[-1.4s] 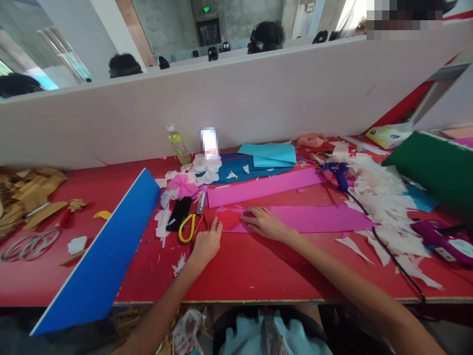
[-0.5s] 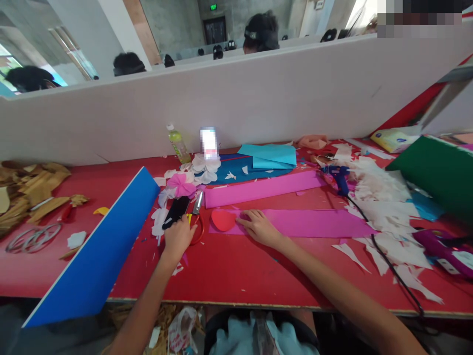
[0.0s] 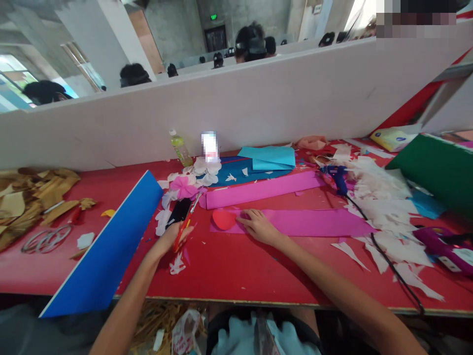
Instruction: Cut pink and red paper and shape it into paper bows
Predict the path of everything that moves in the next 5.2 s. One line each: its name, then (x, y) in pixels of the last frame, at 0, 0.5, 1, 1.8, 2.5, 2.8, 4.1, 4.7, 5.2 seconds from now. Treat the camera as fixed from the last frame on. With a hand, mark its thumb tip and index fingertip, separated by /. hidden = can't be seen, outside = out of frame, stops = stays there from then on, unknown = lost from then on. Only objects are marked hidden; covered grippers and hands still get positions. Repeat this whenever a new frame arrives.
red and yellow handled scissors: (198, 236) (205, 261) (211, 259) (217, 262) (222, 264) (222, 262) (224, 258) (227, 261) (227, 261)
right hand: (246, 225)/(236, 219) (245, 223)/(237, 217) (246, 223)/(237, 217) (245, 223)/(237, 217) (245, 223)/(240, 213) (245, 223)/(241, 213) (246, 222)/(241, 212) stops

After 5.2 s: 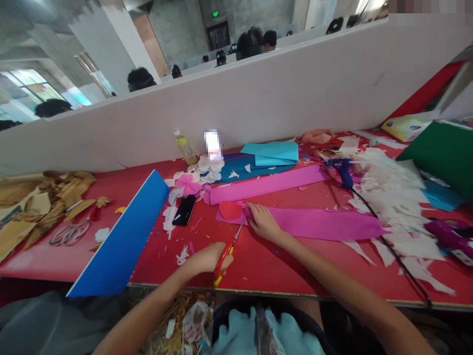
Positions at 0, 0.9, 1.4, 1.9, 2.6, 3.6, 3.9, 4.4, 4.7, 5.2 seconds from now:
red and yellow handled scissors: (228, 252) (233, 243) (233, 242) (235, 240) (236, 238) (236, 233) (237, 231) (238, 229) (238, 229) (225, 234)
left hand: (231, 262)/(225, 274) (235, 248)/(230, 252) (238, 249)/(231, 263) (237, 247)/(234, 254) (240, 247)/(235, 259) (239, 241)/(238, 249) (239, 238)/(237, 244) (241, 237)/(239, 243) (241, 234)/(238, 239) (234, 235)/(230, 241)

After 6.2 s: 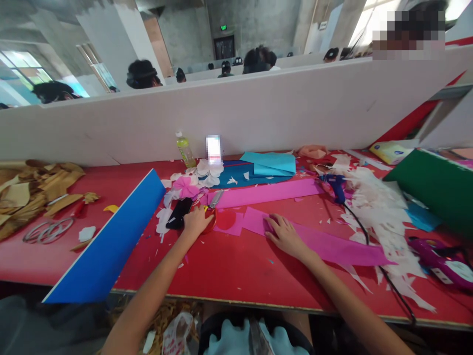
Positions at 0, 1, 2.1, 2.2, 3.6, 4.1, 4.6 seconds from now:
red paper petal template: (225, 219) (232, 213) (262, 217) (262, 218) (246, 199) (245, 196) (241, 187)
long pink paper strip: (313, 242) (307, 262) hidden hidden (279, 250) (270, 249) (257, 242)
left hand: (212, 214)/(204, 209) (234, 211)/(237, 210) (255, 221)/(262, 219) (255, 221)/(262, 219) (241, 202)/(242, 200) (240, 201)/(233, 206) (236, 191)/(229, 195)
right hand: (269, 232)/(266, 219) (278, 217)/(275, 206) unknown

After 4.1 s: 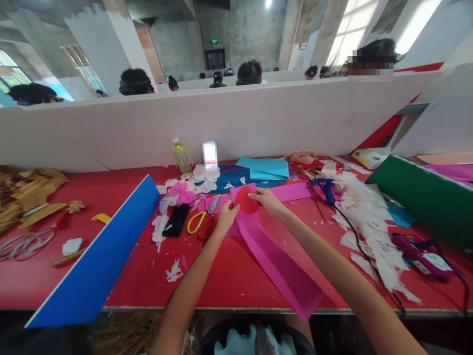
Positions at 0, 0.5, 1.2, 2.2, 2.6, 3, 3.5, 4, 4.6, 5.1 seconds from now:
red and yellow handled scissors: (205, 218) (205, 218) (205, 218) (206, 216) (204, 214) (209, 213) (214, 211) (220, 207) stops
red paper petal template: (247, 199) (242, 191) (245, 188) (252, 196) (249, 193) (248, 192) stops
long pink paper strip: (272, 251) (258, 245) (252, 246) (254, 248) (254, 245) stops
left hand: (240, 205)/(233, 210) (235, 196)/(229, 199) unknown
right hand: (247, 195)/(245, 195) (244, 189)/(247, 191) (251, 187)/(255, 189) (255, 195)/(256, 196) (254, 192)/(253, 191) (252, 190)/(251, 190) (252, 189)/(249, 188) stops

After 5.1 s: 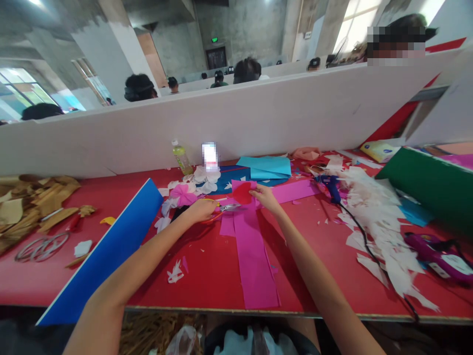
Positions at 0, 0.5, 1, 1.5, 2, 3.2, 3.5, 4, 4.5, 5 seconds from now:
red paper petal template: (244, 193) (243, 194) (244, 193) (243, 194) (244, 195) (241, 197) (238, 193) (240, 215) (246, 220) (246, 221)
long pink paper strip: (253, 246) (253, 246) (254, 247) (254, 247) (255, 252) (254, 257) stops
small pink paper piece: hidden hidden hidden hidden hidden (244, 194) (250, 194) (262, 197) stops
left hand: (216, 212)/(216, 208) (225, 210)/(223, 207) (225, 210)/(225, 207) (223, 210)/(223, 209) (225, 212)/(223, 210) (233, 198)/(233, 198) (230, 195)/(231, 198) (232, 216)/(230, 225) (238, 221)/(234, 225) (239, 221)/(233, 222)
right hand: (250, 191)/(247, 190) (250, 191)/(247, 190) (250, 191)/(247, 190) (250, 191)/(247, 191) (249, 192)/(246, 190) (247, 195)/(249, 198) (252, 192)/(254, 195) (268, 189)/(271, 184) (250, 204)/(251, 205) (252, 207)/(251, 207)

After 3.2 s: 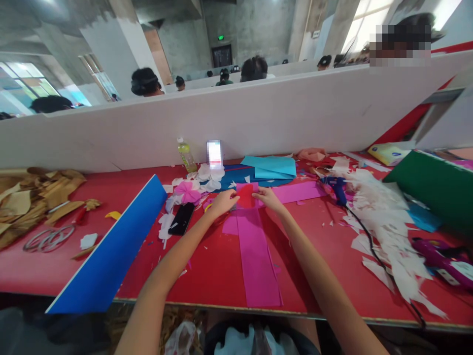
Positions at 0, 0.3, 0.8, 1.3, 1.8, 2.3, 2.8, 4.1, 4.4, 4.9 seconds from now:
red paper petal template: (245, 196) (242, 192) (244, 214) (249, 219) (249, 220) (250, 222) (247, 220) (248, 216) stops
small pink paper piece: (250, 192) (255, 193) (267, 197) stops
left hand: (237, 197)/(237, 197) (234, 193)/(235, 196) (236, 214)/(233, 223) (241, 220)/(237, 223) (242, 220)/(236, 221) (243, 220)/(236, 221) (243, 215)/(239, 210) (246, 213)/(242, 214) (246, 213)/(244, 213) (244, 212)/(238, 216)
right hand: (252, 194)/(253, 197) (257, 191)/(258, 195) (272, 189)/(275, 184) (253, 204)/(254, 204) (256, 206)/(254, 206) (255, 208)/(256, 209) (255, 212)/(254, 208) (252, 207)/(258, 212) stops

